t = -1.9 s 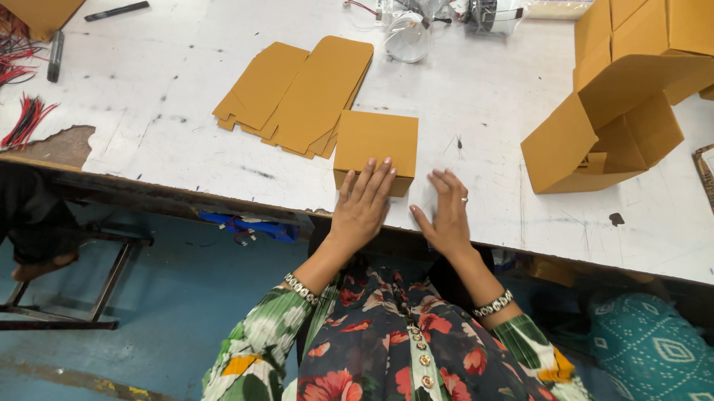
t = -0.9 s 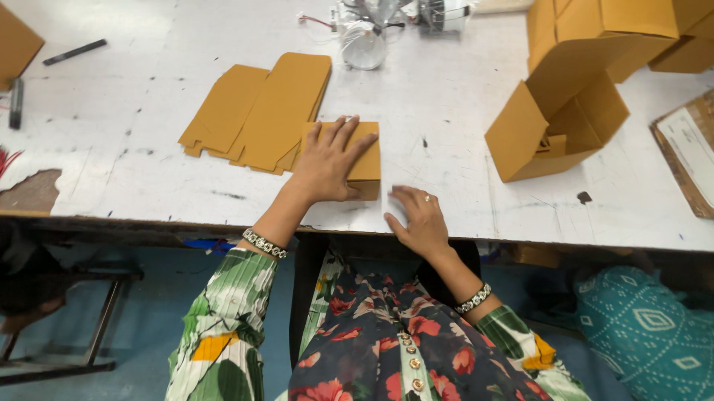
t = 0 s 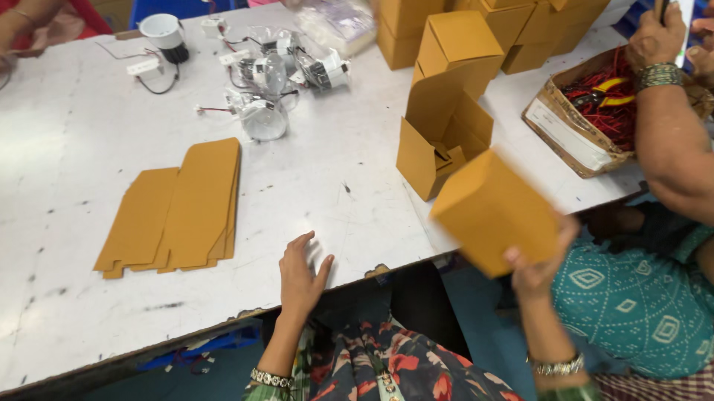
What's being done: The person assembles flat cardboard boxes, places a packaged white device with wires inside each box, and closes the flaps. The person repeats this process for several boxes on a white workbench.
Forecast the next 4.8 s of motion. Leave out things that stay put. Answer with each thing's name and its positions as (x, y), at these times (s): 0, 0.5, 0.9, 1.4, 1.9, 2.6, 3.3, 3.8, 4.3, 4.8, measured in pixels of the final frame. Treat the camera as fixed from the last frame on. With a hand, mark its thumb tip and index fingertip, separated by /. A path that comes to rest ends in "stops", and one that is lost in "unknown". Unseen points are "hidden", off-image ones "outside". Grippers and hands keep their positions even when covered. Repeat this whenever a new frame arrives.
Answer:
brown cardboard box: (496, 212) (478, 14) (448, 39) stops
brown cardboard box: (444, 139) (444, 139) (444, 139) (346, 179) (248, 244) (233, 227) (233, 241) (228, 239) (241, 250) (245, 254)
plastic-wrapped white light with wired driver: (263, 117) (263, 117) (263, 117) (263, 117) (263, 117) (283, 116) (310, 178) (303, 150) (413, 97) (271, 243)
left hand: (330, 255)/(310, 231) (332, 256)/(319, 239) (338, 254)/(324, 239) (338, 279)/(273, 229) (296, 281)/(210, 256) (295, 267)/(214, 249) (290, 270)/(207, 253) (294, 268)/(210, 251) (299, 274)/(221, 246) (306, 279)/(229, 243)
right hand: (510, 249)/(552, 210) (467, 22)/outside (523, 63)/(549, 48) (394, 174)/(389, 158) (309, 221)/(315, 216) (270, 139)/(264, 120) (334, 188)/(279, 157) (307, 176)/(311, 132) (390, 150)/(389, 103) (310, 244)/(290, 211)

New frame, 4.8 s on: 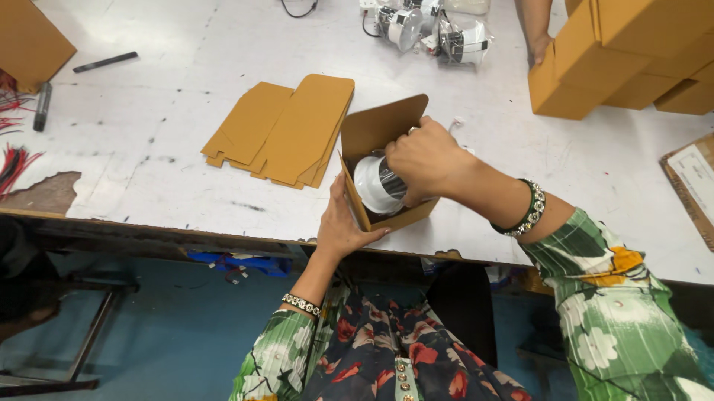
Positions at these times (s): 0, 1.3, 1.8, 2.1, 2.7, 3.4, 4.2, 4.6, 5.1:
brown cardboard box: (387, 175) (406, 184) (400, 179) (398, 179) (402, 182) stops
plastic-wrapped white light with wired driver: (383, 184) (389, 201) (396, 198) (395, 197) (399, 200) (393, 204) (389, 206) (382, 209) (388, 205)
right hand: (417, 198)/(411, 162) (409, 228)/(397, 177) (473, 159)/(470, 149) (448, 175)/(467, 156) (570, 124)/(547, 117) (380, 179)/(388, 151) (375, 198)/(368, 174) (377, 209)/(375, 196) (384, 199)/(376, 185)

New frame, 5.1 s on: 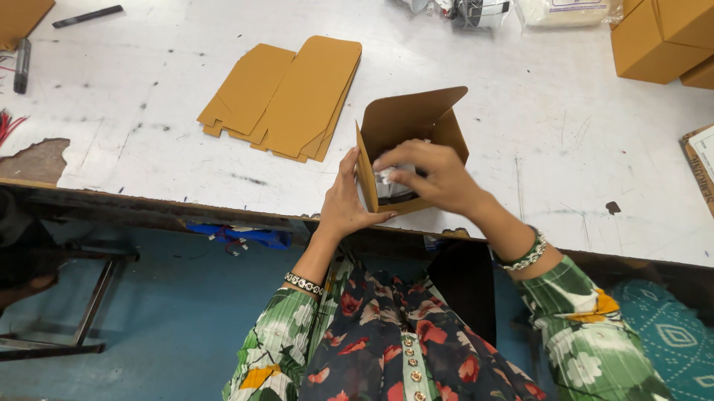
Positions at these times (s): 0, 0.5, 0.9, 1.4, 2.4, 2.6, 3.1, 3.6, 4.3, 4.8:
brown cardboard box: (412, 159) (412, 159) (412, 158) (409, 156) (387, 168) (385, 169) (401, 169) (405, 161) (404, 158) (411, 158)
left hand: (394, 216)/(354, 147) (394, 216)/(354, 147) (396, 213)/(354, 149) (392, 214)/(352, 146) (388, 129)/(388, 126) (406, 151)/(407, 151) (342, 148)/(348, 136) (419, 212)/(419, 177) (375, 188)/(368, 177) (416, 181)/(407, 133)
right hand: (392, 179)/(384, 163) (388, 186)/(388, 180) (385, 208)/(380, 197) (478, 125)/(473, 124) (436, 130)/(420, 106) (431, 138)/(428, 98) (416, 151)/(457, 103) (417, 134)/(417, 112) (429, 187)/(423, 161) (430, 200)/(414, 135)

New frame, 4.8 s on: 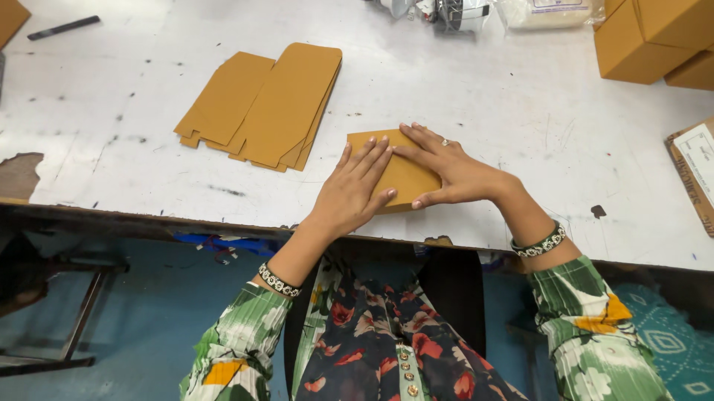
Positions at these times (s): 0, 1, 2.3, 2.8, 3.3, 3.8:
brown cardboard box: (393, 170) (391, 165) (386, 152) (389, 152) (401, 166) (471, 173)
left hand: (398, 193)/(388, 146) (392, 196)/(391, 163) (390, 176)/(389, 152) (388, 197)/(393, 166) (393, 208)/(403, 182) (416, 204)/(401, 160)
right hand: (414, 211)/(396, 147) (414, 182)/(405, 161) (417, 167)/(406, 140) (406, 187)/(415, 161) (416, 195)/(430, 183) (473, 208)/(491, 199)

